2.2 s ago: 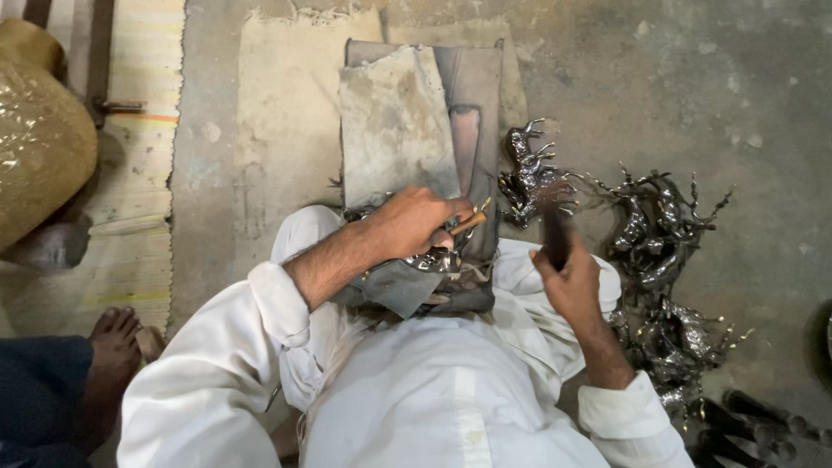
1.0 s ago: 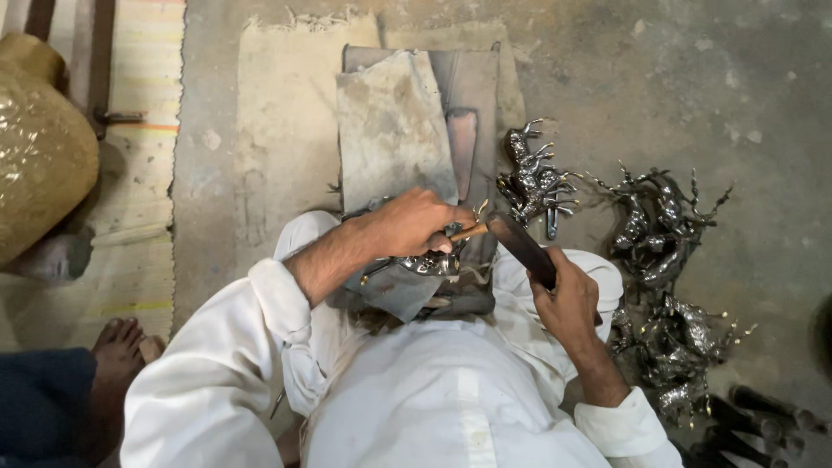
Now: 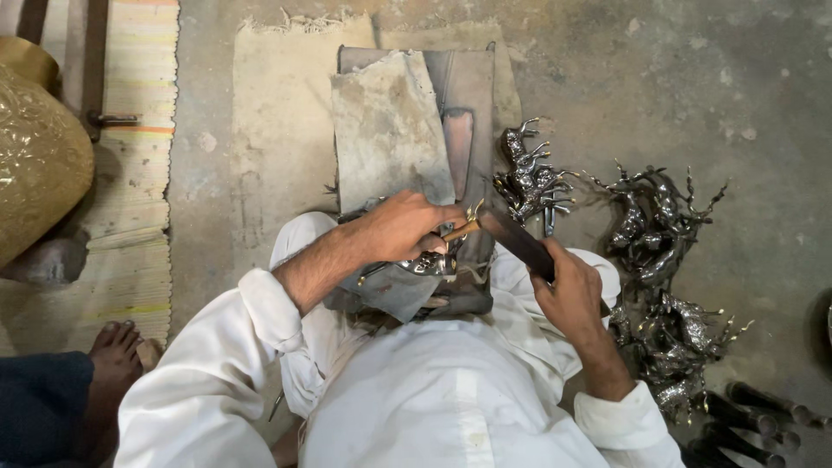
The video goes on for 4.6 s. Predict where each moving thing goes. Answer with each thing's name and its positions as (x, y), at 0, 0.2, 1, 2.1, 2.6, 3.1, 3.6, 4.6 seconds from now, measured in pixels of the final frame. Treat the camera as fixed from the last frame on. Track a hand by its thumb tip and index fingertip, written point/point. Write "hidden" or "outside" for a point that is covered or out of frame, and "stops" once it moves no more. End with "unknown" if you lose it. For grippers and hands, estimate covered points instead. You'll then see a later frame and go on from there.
dark wooden mallet stick: (538, 260) (540, 257) (548, 178) (541, 181) (531, 181) (534, 170) (538, 189) (539, 196)
small orange-handled chisel: (455, 234) (438, 224) (437, 211) (425, 214) (418, 220) (424, 220) (425, 221) (432, 220)
left hand: (445, 251)/(461, 223) (438, 241)/(445, 208) (438, 225)/(435, 194) (427, 228)/(417, 200) (421, 238)/(414, 206) (424, 237)/(418, 206) (427, 236)/(424, 206) (430, 238)/(432, 204)
right hand: (533, 271)/(538, 250) (522, 267)/(531, 248) (547, 197)/(545, 157) (532, 196)/(520, 166) (524, 197)/(515, 167) (522, 187)/(533, 165) (531, 205)/(523, 178) (533, 205)/(532, 189)

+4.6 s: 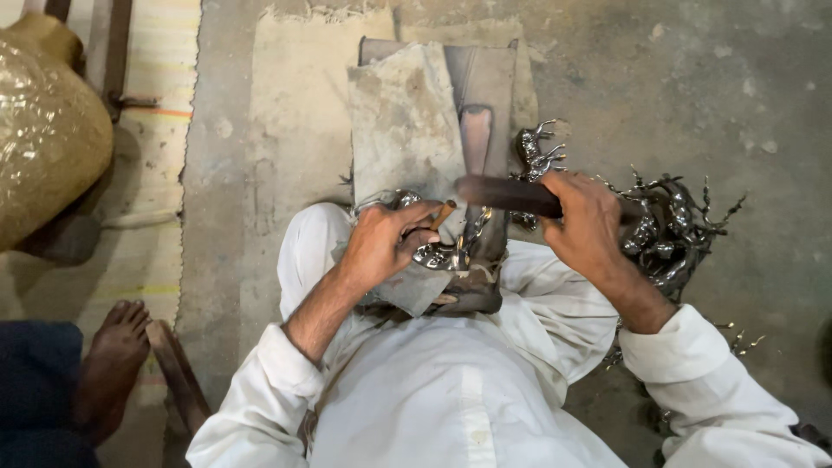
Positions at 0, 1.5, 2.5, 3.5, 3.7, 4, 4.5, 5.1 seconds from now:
dark wooden mallet stick: (549, 200) (554, 211) (534, 248) (546, 219) (546, 220) (545, 217) (579, 198) (562, 210)
right hand: (542, 209)/(542, 193) (550, 214)/(547, 197) (514, 270)/(520, 254) (540, 232)/(538, 200) (540, 227)/(540, 199) (534, 229)/(550, 217) (546, 214)/(565, 198) (534, 219)/(551, 205)

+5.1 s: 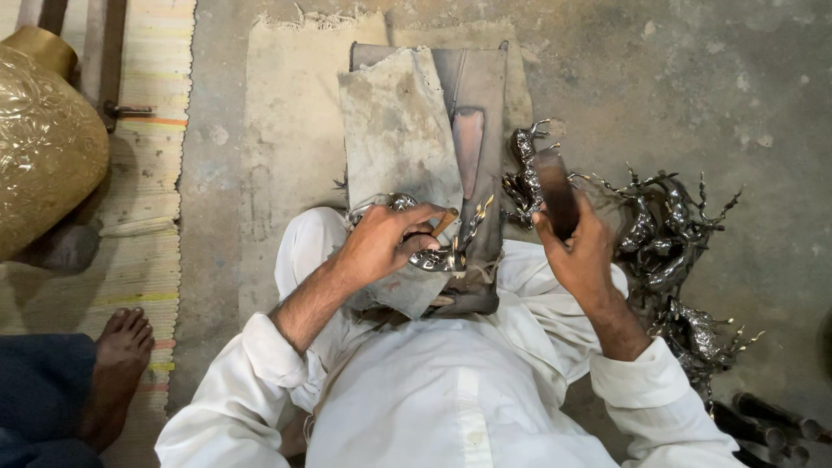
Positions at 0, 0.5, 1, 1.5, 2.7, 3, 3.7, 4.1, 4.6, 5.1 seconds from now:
dark wooden mallet stick: (562, 208) (546, 219) (565, 202) (556, 212) (558, 218) (549, 229) (550, 230) (546, 253) (530, 274) (518, 240)
small orange-handled chisel: (442, 225) (443, 225) (446, 226) (444, 229) (449, 229) (448, 231) (449, 232) (394, 195) (458, 220) (410, 229)
left hand: (435, 244)/(442, 210) (436, 242)/(446, 211) (439, 241)/(449, 212) (436, 246)/(445, 215) (441, 246)/(452, 216) (439, 245)/(453, 217) (438, 247)/(453, 218) (405, 216)/(401, 183) (452, 241)/(462, 208) (427, 241)/(410, 213)
right hand: (534, 219)/(551, 204) (541, 230)/(543, 202) (538, 220)/(552, 204) (547, 219)/(553, 202) (542, 229)/(558, 206) (544, 237)/(548, 211) (551, 250)/(551, 217) (540, 253)/(524, 249) (519, 279)/(508, 264) (503, 261)/(507, 231)

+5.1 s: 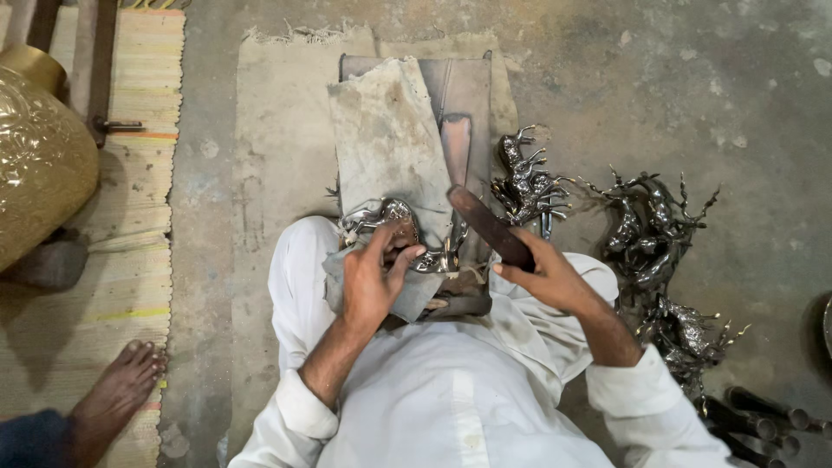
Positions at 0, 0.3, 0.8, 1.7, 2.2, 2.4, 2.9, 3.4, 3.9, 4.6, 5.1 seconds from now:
dark wooden mallet stick: (510, 247) (500, 188) (522, 179) (529, 180) (523, 181) (532, 183) (539, 183) (530, 230) (545, 224) (548, 229) (565, 220)
small orange-handled chisel: (402, 239) (398, 237) (403, 237) (412, 239) (415, 239) (418, 238) (423, 237) (430, 234) (439, 232) (443, 235) (446, 238)
left hand: (419, 251)/(402, 224) (409, 246)/(396, 222) (418, 246)/(400, 228) (423, 248)/(408, 222) (425, 249)/(413, 220) (426, 247)/(414, 221) (429, 250)/(418, 223) (435, 252)/(435, 221) (438, 249)/(438, 221) (439, 249)/(444, 223) (438, 254)/(449, 226)
right hand: (496, 268)/(498, 238) (491, 205)/(490, 174) (512, 192)/(492, 169) (528, 194)/(513, 170) (523, 193)/(512, 169) (530, 194)/(517, 171) (542, 200)/(529, 175) (514, 255)/(519, 229) (548, 239)/(539, 203) (546, 238)/(542, 206) (544, 234)/(562, 215)

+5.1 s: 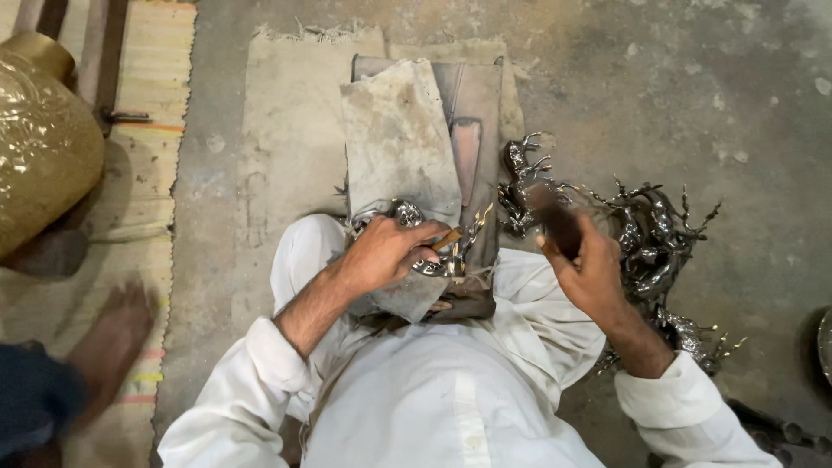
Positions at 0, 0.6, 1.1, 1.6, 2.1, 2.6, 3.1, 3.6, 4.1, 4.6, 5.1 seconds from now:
dark wooden mallet stick: (562, 229) (534, 264) (513, 302) (557, 299) (525, 301) (528, 301) (528, 303) (508, 311) (530, 315) stops
small orange-handled chisel: (443, 242) (418, 207) (457, 250) (457, 255) (456, 256) (457, 257) (454, 260) (450, 263) stops
left hand: (435, 257)/(446, 231) (424, 227)/(418, 197) (446, 268)/(464, 241) (442, 269)/(462, 244) (439, 267)/(464, 245) (441, 270)/(468, 245) (438, 272)/(458, 250) (434, 273)/(461, 253) (433, 276)/(458, 257) (424, 273)/(458, 257) (432, 278)/(454, 258)
right hand: (540, 241)/(559, 224) (514, 290)/(523, 272) (493, 318)/(500, 299) (525, 299)/(548, 289) (516, 310)/(535, 280) (514, 310)/(538, 283) (519, 319)/(532, 286) (492, 323)/(508, 297) (513, 314)/(536, 292) (514, 325)/(530, 292) (521, 326)/(535, 294)

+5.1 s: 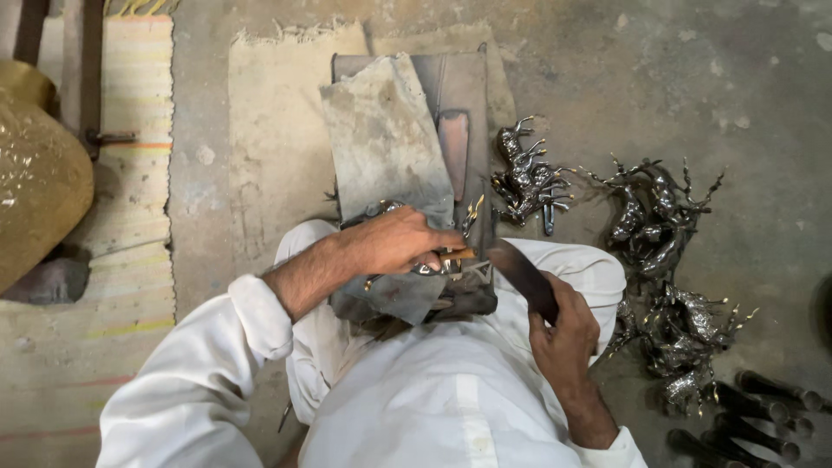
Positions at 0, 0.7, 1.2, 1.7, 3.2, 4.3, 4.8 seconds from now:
dark wooden mallet stick: (537, 294) (522, 267) (536, 208) (558, 194) (541, 233) (508, 220) (526, 191)
small orange-handled chisel: (452, 256) (429, 226) (432, 221) (434, 224) (394, 220) (438, 208) (441, 214)
left hand: (439, 268)/(460, 247) (434, 241)/(426, 214) (432, 236)/(426, 217) (426, 242)/(428, 216) (408, 234)/(396, 209) (446, 222)/(437, 192) (446, 229)/(437, 202)
right hand: (532, 309)/(544, 276) (508, 287)/(516, 261) (542, 226)/(531, 182) (542, 211)/(557, 173) (540, 239)/(522, 233) (497, 230)/(486, 217) (534, 212)/(534, 178)

